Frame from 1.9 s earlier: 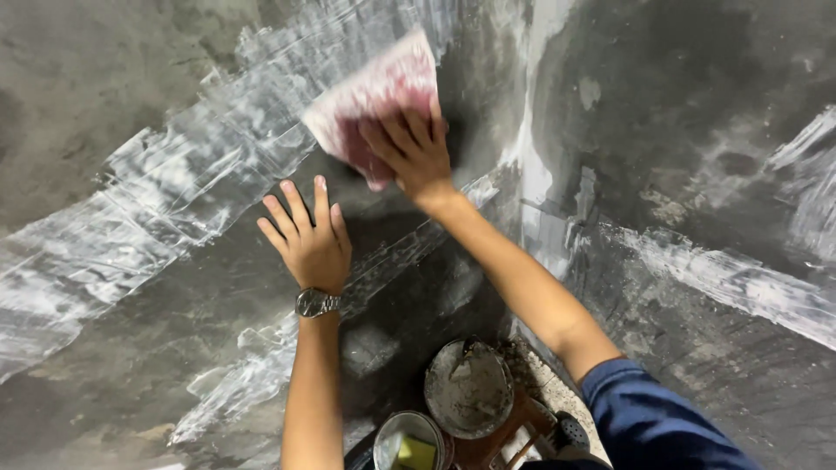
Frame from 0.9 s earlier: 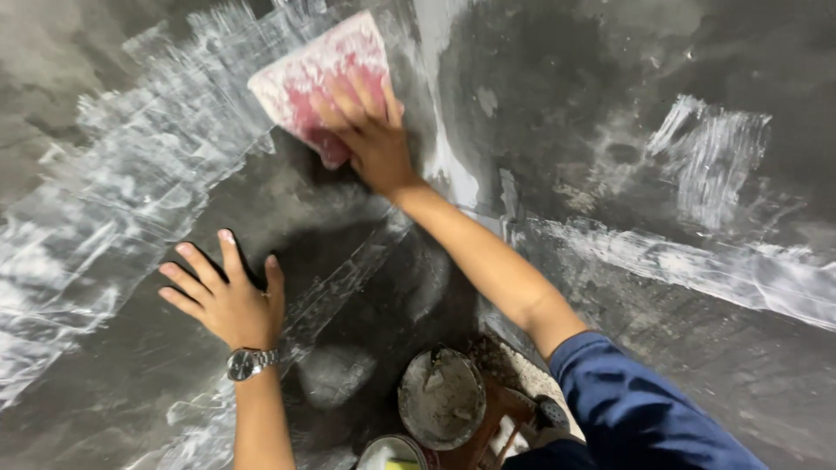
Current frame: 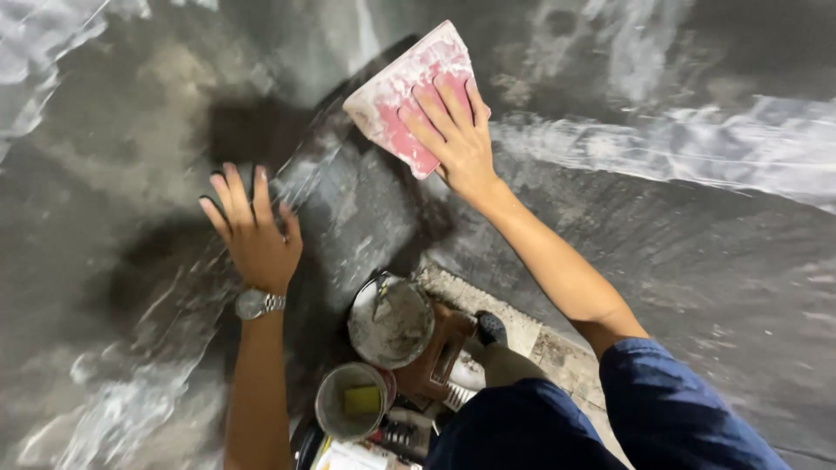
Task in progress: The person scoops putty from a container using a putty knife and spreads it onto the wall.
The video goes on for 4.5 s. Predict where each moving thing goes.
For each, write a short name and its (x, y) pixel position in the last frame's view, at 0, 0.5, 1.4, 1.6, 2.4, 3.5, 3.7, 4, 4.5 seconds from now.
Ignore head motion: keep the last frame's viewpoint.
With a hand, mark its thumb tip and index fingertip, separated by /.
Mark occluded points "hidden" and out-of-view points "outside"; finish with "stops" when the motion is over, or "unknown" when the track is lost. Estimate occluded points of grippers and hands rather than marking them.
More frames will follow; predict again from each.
pink plastic putty scraper: (415, 99) (559, 38) outside outside (553, 56) (603, 150) (617, 127) (661, 105) (656, 101)
left hand: (281, 204)/(257, 169) (392, 168)/(380, 130) (472, 104)/(478, 58) (468, 109)/(476, 55) (469, 109)/(476, 65) (461, 119)/(470, 64) (461, 123)/(470, 68) (459, 125)/(469, 71) (458, 128)/(469, 80)
right hand: (416, 144)/(405, 107) (536, 70)/(536, 17) (530, 63)/(542, 19) (551, 1)/outside (518, 86)/(540, 40) (591, 180)/(600, 165) (643, 146)/(643, 150) (686, 113)/(705, 124) (633, 141)/(638, 131)

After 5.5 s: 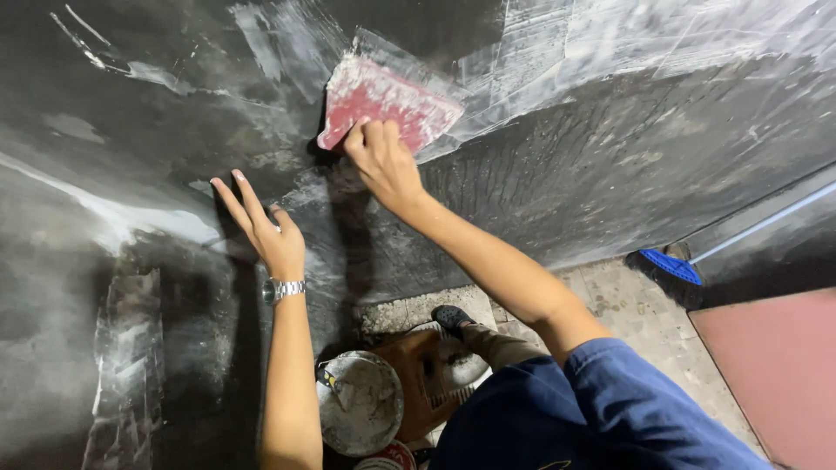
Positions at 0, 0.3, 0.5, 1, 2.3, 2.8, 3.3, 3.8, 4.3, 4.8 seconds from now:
pink plastic putty scraper: (385, 108) (370, 144) (368, 178) (424, 148) (350, 147) (351, 156) (306, 173) (245, 193) (303, 206) (382, 211)
left hand: (273, 208)/(233, 167) (277, 208)/(238, 170) (295, 199)/(264, 163) (315, 197)/(295, 156) (285, 213)/(275, 165) (267, 218)/(245, 174) (258, 224)/(230, 189) (242, 252)/(209, 231) (243, 261)/(216, 223) (260, 251)/(238, 215)
right hand: (366, 147)/(359, 124) (362, 189)/(354, 164) (383, 222)/(374, 194) (433, 184)/(418, 161) (346, 179)/(327, 151) (346, 192)/(325, 161) (301, 206)/(275, 176) (249, 237)/(213, 198) (316, 239)/(289, 207) (386, 238)/(370, 213)

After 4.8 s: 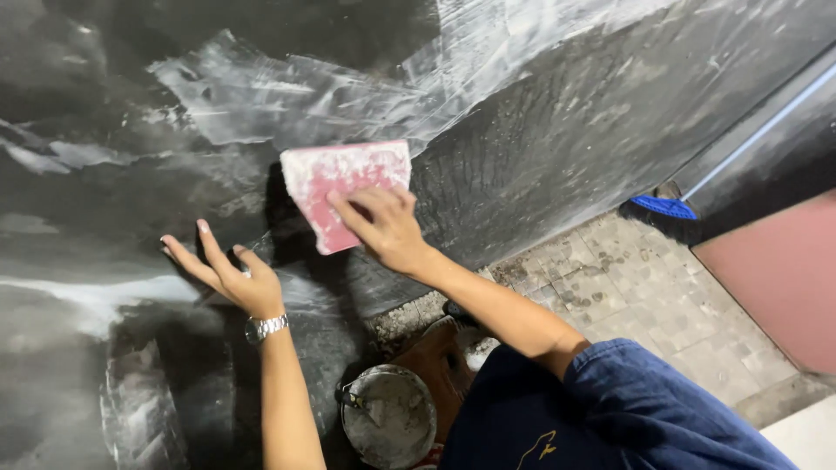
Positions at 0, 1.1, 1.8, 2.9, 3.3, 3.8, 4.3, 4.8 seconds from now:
pink plastic putty scraper: (345, 188) (453, 164) (491, 174) (648, 22) outside outside outside outside
left hand: (235, 252)/(202, 220) (319, 224)/(307, 185) (368, 248)/(363, 218) (516, 114)/(512, 81) (545, 87)/(536, 53) (586, 50)/(583, 12) (594, 43)/(573, 8) (581, 53)/(572, 21)
right hand: (356, 216)/(332, 192) (471, 202)/(448, 188) (509, 203)/(477, 195) (659, 57)/(647, 32) (702, 29)/(693, 3) outside outside outside

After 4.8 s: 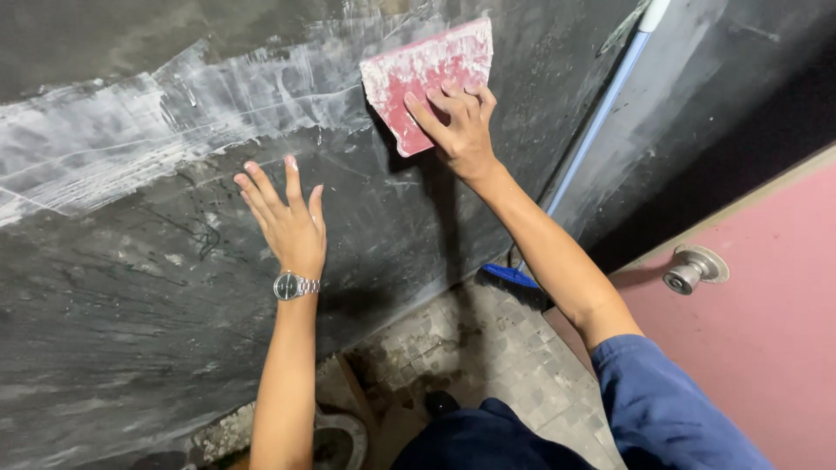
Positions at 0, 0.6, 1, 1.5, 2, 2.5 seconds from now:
pink plastic putty scraper: (427, 82) (395, 100) (381, 65) (349, 135) (338, 151) (338, 125)
left hand: (319, 185)/(289, 158) (306, 193)/(280, 162) (303, 192)/(271, 159) (284, 198)/(255, 166) (262, 213)/(233, 180) (277, 230)/(246, 201)
right hand: (430, 121)/(409, 103) (399, 137)/(374, 118) (392, 112)/(364, 88) (362, 179)/(334, 147) (345, 183)/(328, 169) (345, 155)/(321, 137)

